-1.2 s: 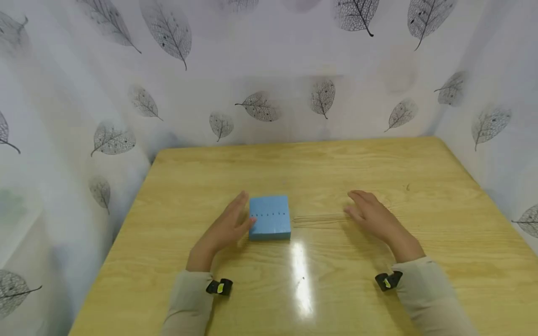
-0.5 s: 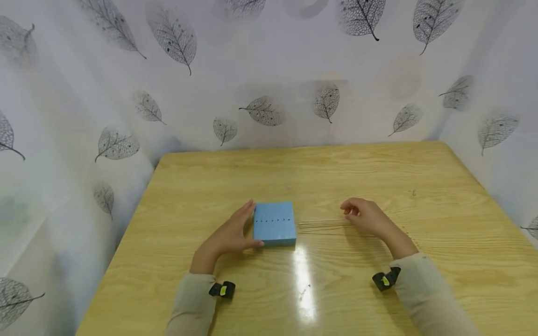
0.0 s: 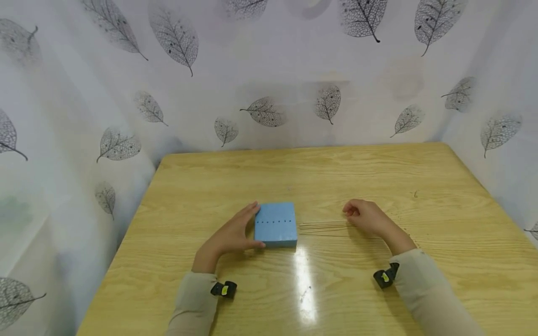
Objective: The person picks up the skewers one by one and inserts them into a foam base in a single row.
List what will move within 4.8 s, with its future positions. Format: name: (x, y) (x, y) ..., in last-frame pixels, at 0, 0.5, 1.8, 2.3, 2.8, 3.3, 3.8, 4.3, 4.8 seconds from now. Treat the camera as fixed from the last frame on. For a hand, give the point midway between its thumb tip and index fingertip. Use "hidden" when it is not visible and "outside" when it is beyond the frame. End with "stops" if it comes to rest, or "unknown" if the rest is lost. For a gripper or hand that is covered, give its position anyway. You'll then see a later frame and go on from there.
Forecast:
thin bamboo skewer: (340, 221) (339, 222) (337, 203) (332, 191) (319, 195) (300, 196) (280, 192) (264, 194) (258, 196)
right hand: (346, 215) (344, 218) (340, 207) (331, 204) (318, 200) (297, 197) (275, 198) (260, 201) (255, 202)

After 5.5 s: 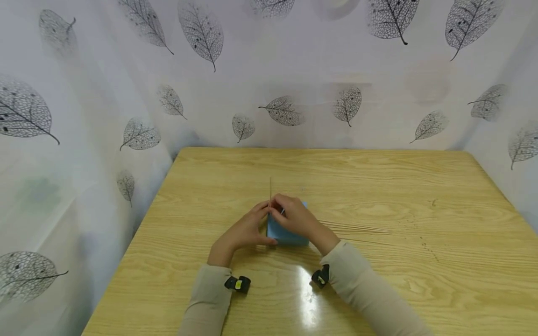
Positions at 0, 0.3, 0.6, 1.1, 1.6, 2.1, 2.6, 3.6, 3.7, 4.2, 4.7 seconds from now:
right hand: (269, 211) (269, 212) (269, 212) (275, 209) (310, 205) (337, 204) (352, 206) (362, 220) stops

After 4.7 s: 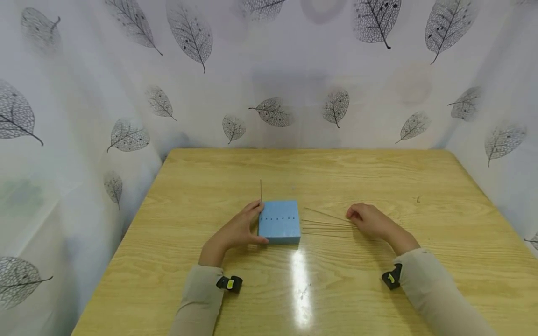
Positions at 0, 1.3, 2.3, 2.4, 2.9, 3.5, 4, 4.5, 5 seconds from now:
thin bamboo skewer: (340, 218) (336, 189) (314, 187) (311, 189) (295, 186) (281, 184) (275, 187) (270, 192) (266, 196)
right hand: (349, 219) (334, 205) (307, 204) (305, 204) (290, 203) (275, 203) (269, 202) (265, 207) (264, 211)

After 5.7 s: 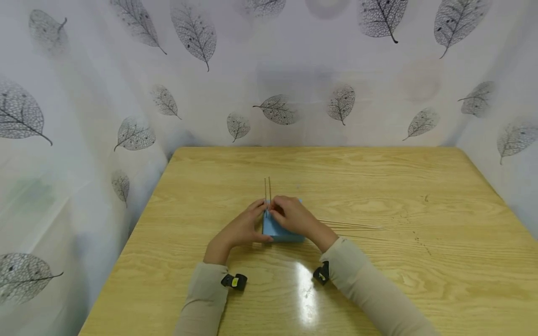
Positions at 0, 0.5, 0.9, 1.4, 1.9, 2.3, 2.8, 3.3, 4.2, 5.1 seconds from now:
thin bamboo skewer: hidden hidden hidden hidden (346, 223) (346, 223) (346, 223) (346, 223) (347, 222) (356, 208)
right hand: (268, 212) (269, 213) (279, 209) (300, 207) (321, 207) (336, 209) (352, 209) (361, 214) (360, 221) (357, 212)

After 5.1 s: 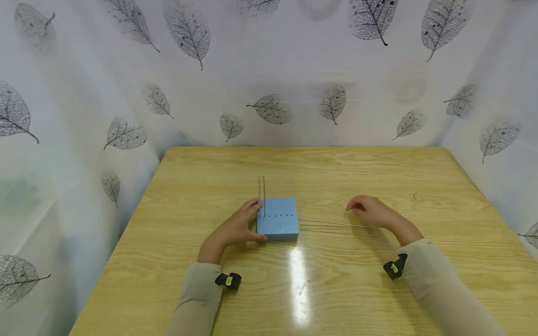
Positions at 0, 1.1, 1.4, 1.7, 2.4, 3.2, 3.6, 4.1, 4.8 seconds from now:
thin bamboo skewer: (348, 206) (334, 181) (330, 182) (323, 181) (299, 182) (278, 186) (273, 191) (269, 196) (269, 196)
right hand: (350, 210) (331, 202) (323, 201) (314, 197) (291, 197) (273, 203) (270, 207) (269, 212) (269, 213)

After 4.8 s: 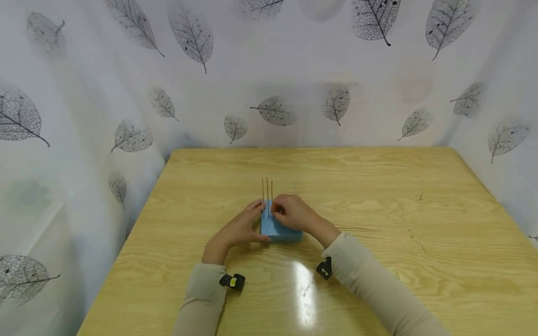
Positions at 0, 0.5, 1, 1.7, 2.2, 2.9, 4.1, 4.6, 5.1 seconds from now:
thin bamboo skewer: (341, 224) (341, 224) (341, 224) (341, 224) (341, 224) (343, 224) (348, 202) (343, 186) (321, 189)
right hand: (273, 214) (278, 213) (319, 211) (349, 212) (357, 217) (354, 224) (349, 208) (336, 204) (314, 203)

